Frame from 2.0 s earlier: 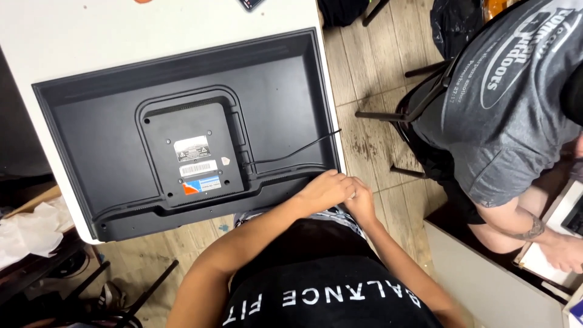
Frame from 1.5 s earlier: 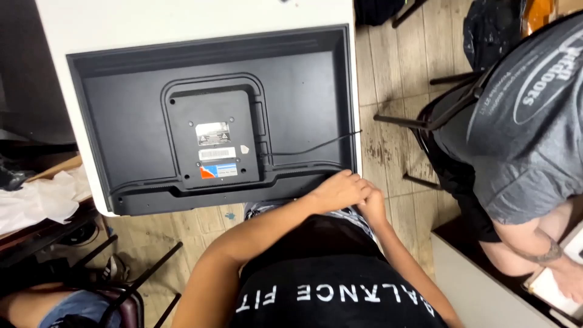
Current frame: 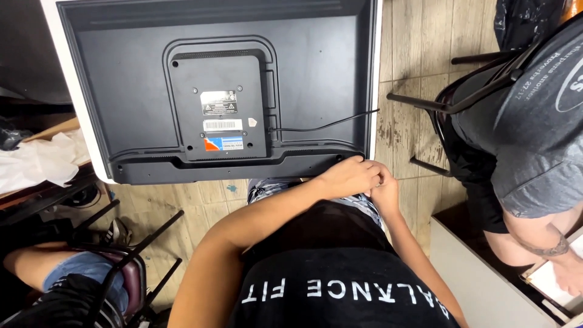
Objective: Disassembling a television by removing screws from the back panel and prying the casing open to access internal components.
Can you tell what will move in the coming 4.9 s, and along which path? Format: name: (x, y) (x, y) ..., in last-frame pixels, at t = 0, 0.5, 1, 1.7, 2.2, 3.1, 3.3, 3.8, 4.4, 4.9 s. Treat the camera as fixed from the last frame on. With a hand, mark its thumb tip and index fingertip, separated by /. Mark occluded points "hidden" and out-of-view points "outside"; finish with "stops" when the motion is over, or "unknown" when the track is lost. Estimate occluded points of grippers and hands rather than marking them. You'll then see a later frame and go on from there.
small green screwdriver: hidden hidden hidden hidden hidden hidden hidden (362, 164) (346, 153) (166, 111)
left hand: (372, 186)/(373, 180) (370, 179)/(369, 183) (375, 181)/(376, 181) (376, 185)/(379, 180) (374, 189)/(379, 181) (372, 181)/(377, 180) (370, 177)/(370, 171) (369, 160)/(361, 153) (336, 143)/(330, 140) (134, 115)/(145, 115)
right hand: (364, 179)/(368, 165) (361, 176)/(367, 175) (371, 173)/(366, 167) (365, 176)/(367, 172) (366, 176)/(368, 172) (368, 172)/(368, 171) (365, 176)/(369, 163) (357, 172)/(363, 160) (360, 161)/(360, 159) (291, 79)/(293, 70)

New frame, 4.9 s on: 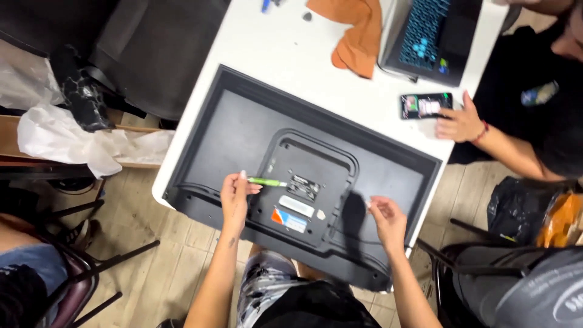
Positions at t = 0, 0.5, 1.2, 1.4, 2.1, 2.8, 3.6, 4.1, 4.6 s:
small green screwdriver: (265, 182) (246, 142) (246, 146) (244, 143) (293, 240) (400, 321) (385, 293) (410, 300) (389, 292)
left hand: (241, 175)/(246, 177) (237, 130)/(237, 131) (238, 135)/(241, 137) (234, 134)/(235, 134) (291, 224)/(293, 226) (316, 265)/(316, 264) stops
right hand: (370, 204)/(373, 198) (293, 50)/(296, 45) (290, 3)/(289, 6) (301, 53)/(297, 60) (295, 254)/(292, 245) outside/(401, 321) (392, 305)/(387, 305) (395, 292)/(398, 289) (384, 291)/(385, 283)

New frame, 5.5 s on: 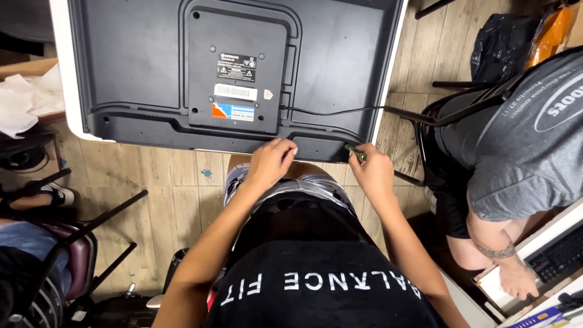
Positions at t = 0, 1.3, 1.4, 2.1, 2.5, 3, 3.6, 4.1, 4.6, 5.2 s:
left hand: (294, 152)/(295, 150) (346, 148)/(342, 146) (347, 149)/(342, 146) (349, 150)/(341, 146) (350, 149)/(342, 146) (350, 153)/(340, 148) (340, 145)/(339, 147) (333, 148)/(331, 147) (340, 152)/(336, 147) (343, 143)/(339, 145)
right hand: (352, 154)/(357, 152) (347, 143)/(349, 154) (347, 144)/(349, 158) (348, 148)/(354, 156) (353, 149)/(359, 163) (348, 153)/(354, 160) (342, 150)/(346, 154) (333, 151)/(341, 153) (340, 147)/(348, 155) (350, 149)/(355, 147)

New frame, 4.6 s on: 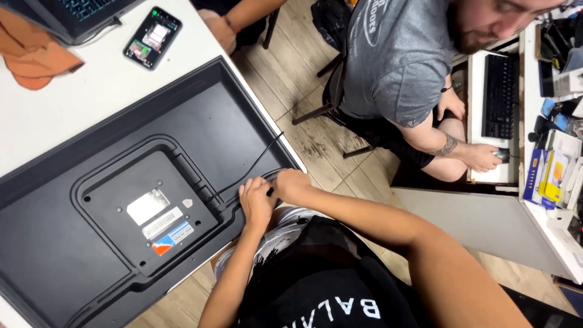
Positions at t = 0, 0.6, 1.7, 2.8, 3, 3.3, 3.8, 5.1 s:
right hand: (272, 189)/(284, 188) (281, 184)/(283, 179) (275, 189)/(283, 181) (284, 187)/(284, 184) (279, 188)/(281, 178) (282, 191)/(278, 185) (278, 195)/(281, 186) (279, 187)/(280, 181)

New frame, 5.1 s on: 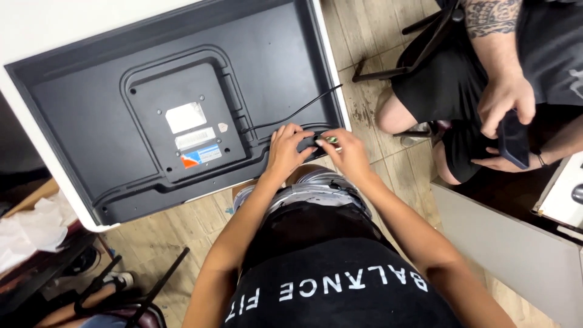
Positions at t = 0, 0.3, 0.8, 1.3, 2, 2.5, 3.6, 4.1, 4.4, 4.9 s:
black flat-screen television: (182, 111) (182, 111) (182, 111) (182, 111) (182, 111) (182, 111) (183, 104) (186, 103) stops
small green screwdriver: (329, 140) (322, 140) (324, 141) (319, 143) (322, 140) (322, 137) (321, 140) (318, 136) stops
left hand: (312, 150)/(311, 135) (314, 148)/(315, 137) (316, 143)/(315, 136) (315, 145)/(315, 139) (311, 140)/(310, 140) (313, 142)/(312, 137) (319, 138)/(313, 138) stops
right hand: (319, 141)/(322, 135) (314, 139)/(319, 136) (318, 141)/(321, 137) (317, 143)/(318, 138) (314, 141)/(319, 133) (317, 139)/(320, 133) (315, 142)/(309, 133) (315, 137)/(311, 129) (313, 134)/(319, 129) (311, 132)/(320, 128)

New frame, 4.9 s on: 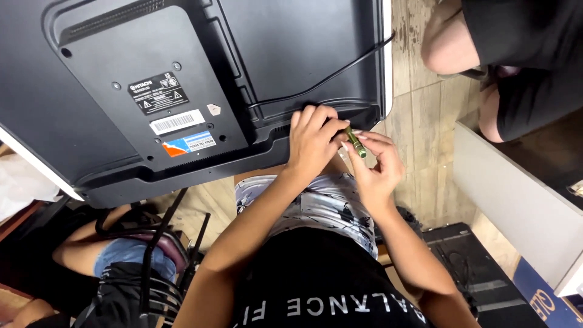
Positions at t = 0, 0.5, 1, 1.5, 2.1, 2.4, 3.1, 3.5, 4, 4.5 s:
black flat-screen television: (169, 80) (169, 80) (169, 80) (169, 80) (169, 80) (169, 80) (169, 80) (169, 80) (166, 73) (176, 69)
small green screwdriver: (355, 143) (368, 154) (365, 156) (370, 158) outside outside outside outside (319, 149) (312, 141)
left hand: (349, 131)/(345, 125) (340, 136)/(330, 116) (342, 132)/(344, 120) (309, 133)/(312, 127) outside outside outside (36, 64)/(25, 51) (196, 183)/(138, 162) (189, 181)/(166, 171)
right hand: (345, 141)/(359, 137) (360, 156)/(374, 154) (360, 161)/(374, 159) (372, 158)/(385, 155) outside outside outside outside (296, 151)/(306, 125) (313, 156)/(306, 123)

